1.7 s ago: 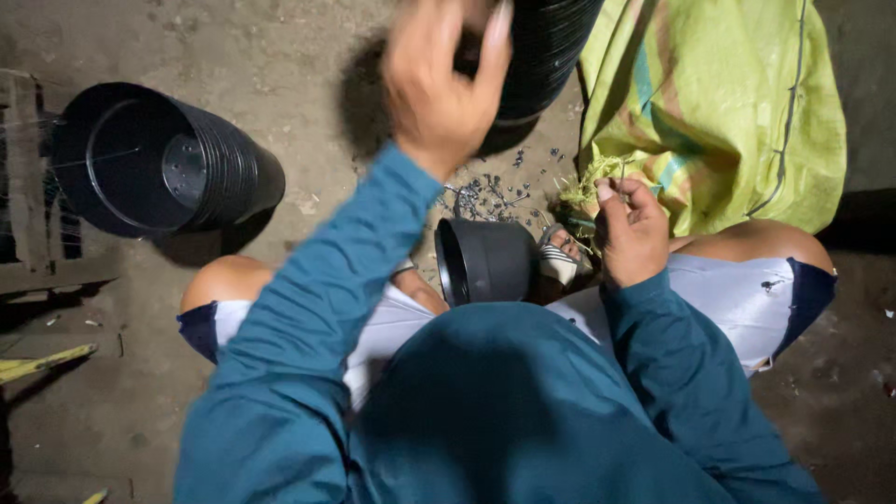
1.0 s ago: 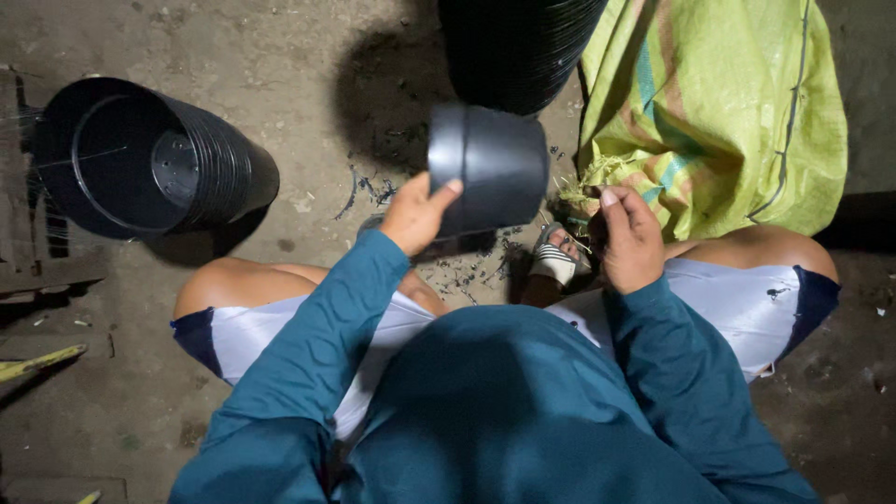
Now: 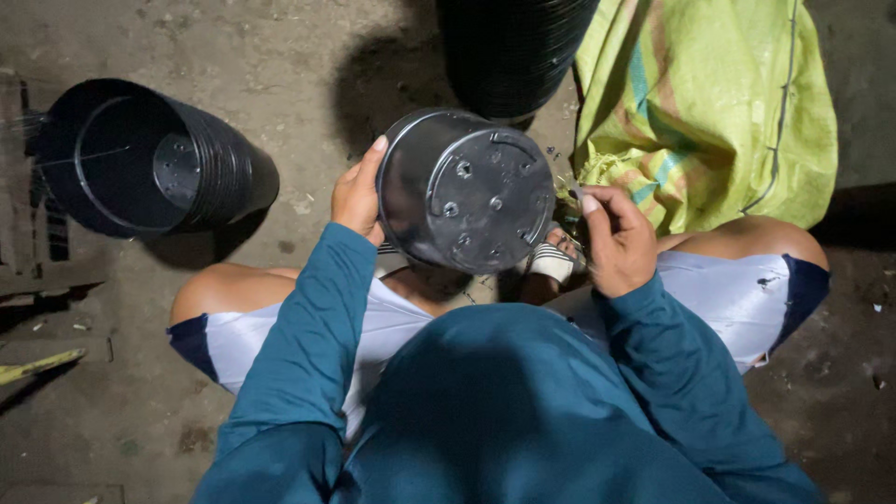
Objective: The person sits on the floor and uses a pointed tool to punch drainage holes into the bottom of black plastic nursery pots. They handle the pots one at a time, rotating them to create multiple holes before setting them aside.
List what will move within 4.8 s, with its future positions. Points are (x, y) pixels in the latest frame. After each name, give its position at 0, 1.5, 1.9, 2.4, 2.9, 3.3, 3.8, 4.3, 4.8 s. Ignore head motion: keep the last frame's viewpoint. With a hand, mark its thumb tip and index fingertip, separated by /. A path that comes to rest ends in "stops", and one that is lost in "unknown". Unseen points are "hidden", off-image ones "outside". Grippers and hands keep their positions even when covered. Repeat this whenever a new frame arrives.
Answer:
black plastic nursery pot: (465, 190) (470, 230) (459, 212) (435, 231) (430, 183) (428, 192) (424, 196) (435, 210) (436, 216)
small pointed metal blade: (577, 195) (565, 266) (567, 230) (524, 230) (518, 237) (531, 207) (618, 197) (549, 188) (549, 196)
left hand: (377, 143)/(399, 151) (401, 183)/(392, 204) (370, 240)/(380, 227) (376, 230)/(387, 206) (386, 234)/(385, 215) (380, 231)/(383, 210) (327, 213)/(352, 182) (341, 218)/(362, 190) (348, 219)/(364, 192)
right hand: (590, 203)/(583, 194) (575, 270)/(560, 285) (570, 238)/(553, 251) (539, 272)/(545, 227) (532, 236)/(522, 267) (516, 226)/(517, 213) (607, 190)/(615, 209) (580, 226)/(574, 184) (587, 225)/(561, 182)

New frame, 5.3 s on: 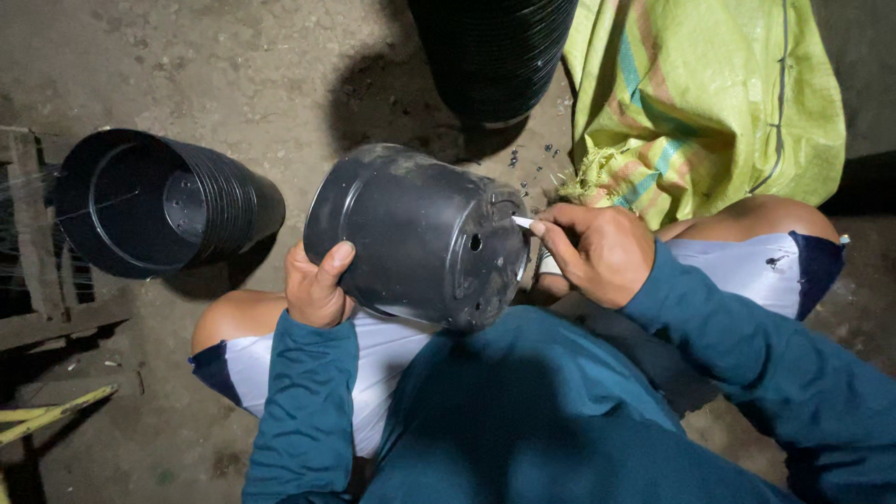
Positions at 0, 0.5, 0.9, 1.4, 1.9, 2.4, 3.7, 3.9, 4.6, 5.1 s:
black plastic nursery pot: (417, 237) (432, 212) (426, 225) (418, 199) (393, 172) (418, 192) (411, 226) (406, 209) (409, 203) (391, 170)
small pointed metal blade: (526, 223) (525, 203) (501, 207) (507, 229) (538, 207) (527, 199) (514, 202) (513, 212) (486, 194) (497, 236)
left hand: (346, 247)/(353, 219) (347, 295)/(382, 245) (367, 229)/(379, 212) (381, 240)/(379, 222) (370, 242)/(373, 223) (367, 243)/(372, 225) (340, 241)/(343, 210) (342, 249)/(342, 219) (366, 229)/(366, 199) (380, 241)/(375, 230)
right hand: (540, 231)/(539, 230) (541, 213)/(533, 218) (542, 225)/(528, 198) (515, 229)/(507, 254) (539, 215)/(524, 219) (519, 198)/(516, 188) (535, 215)/(528, 205) (527, 214)/(509, 230) (524, 213)/(508, 188) (508, 227)/(494, 250)

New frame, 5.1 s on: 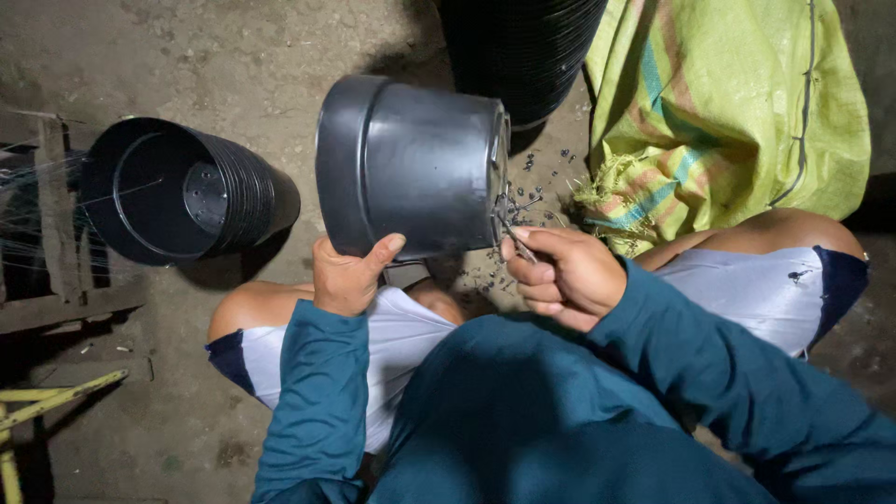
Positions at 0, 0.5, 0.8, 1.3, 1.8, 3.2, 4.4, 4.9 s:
black plastic nursery pot: (412, 169) (426, 179) (427, 185) (425, 182) (439, 203) (427, 211) (415, 172) (424, 177)
small pointed metal blade: (515, 239) (529, 192) (587, 142) (525, 199) (573, 165) (530, 203) (508, 223) (541, 212)
left hand: (397, 239)/(392, 227) (395, 238)/(392, 215) (392, 241)/(390, 214) (398, 240)/(395, 219) (359, 227)/(376, 202) (375, 239)/(378, 218) (396, 240)/(391, 225) (404, 246)/(400, 230)
right hand: (526, 231)/(512, 254) (513, 211)/(522, 197) (551, 177)/(547, 191) (508, 211)/(507, 217) (575, 178)/(567, 167) (549, 202)/(540, 219) (524, 224)/(514, 250) (526, 233)/(524, 215)

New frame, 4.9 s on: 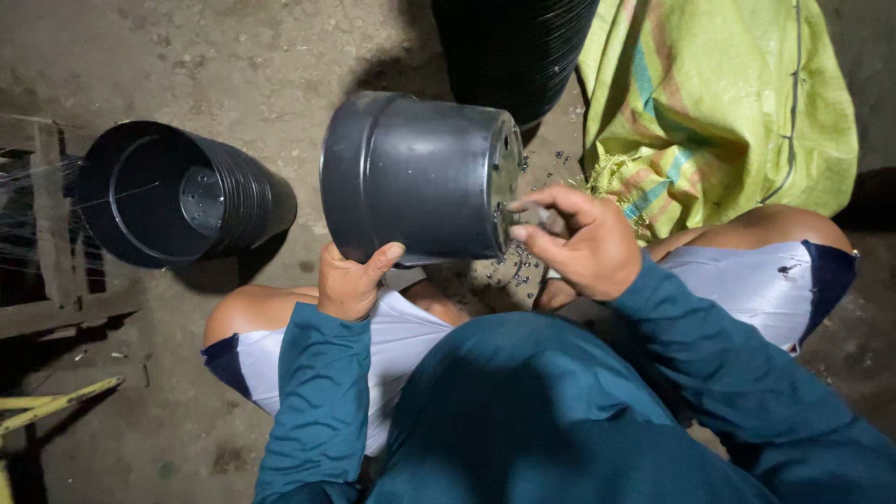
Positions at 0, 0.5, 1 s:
black plastic nursery pot: (420, 179) (436, 208) (435, 205)
small pointed metal blade: (536, 213) (506, 238) (516, 215)
left hand: (401, 248)/(397, 233) (394, 248)/(396, 223) (387, 242)/(391, 214)

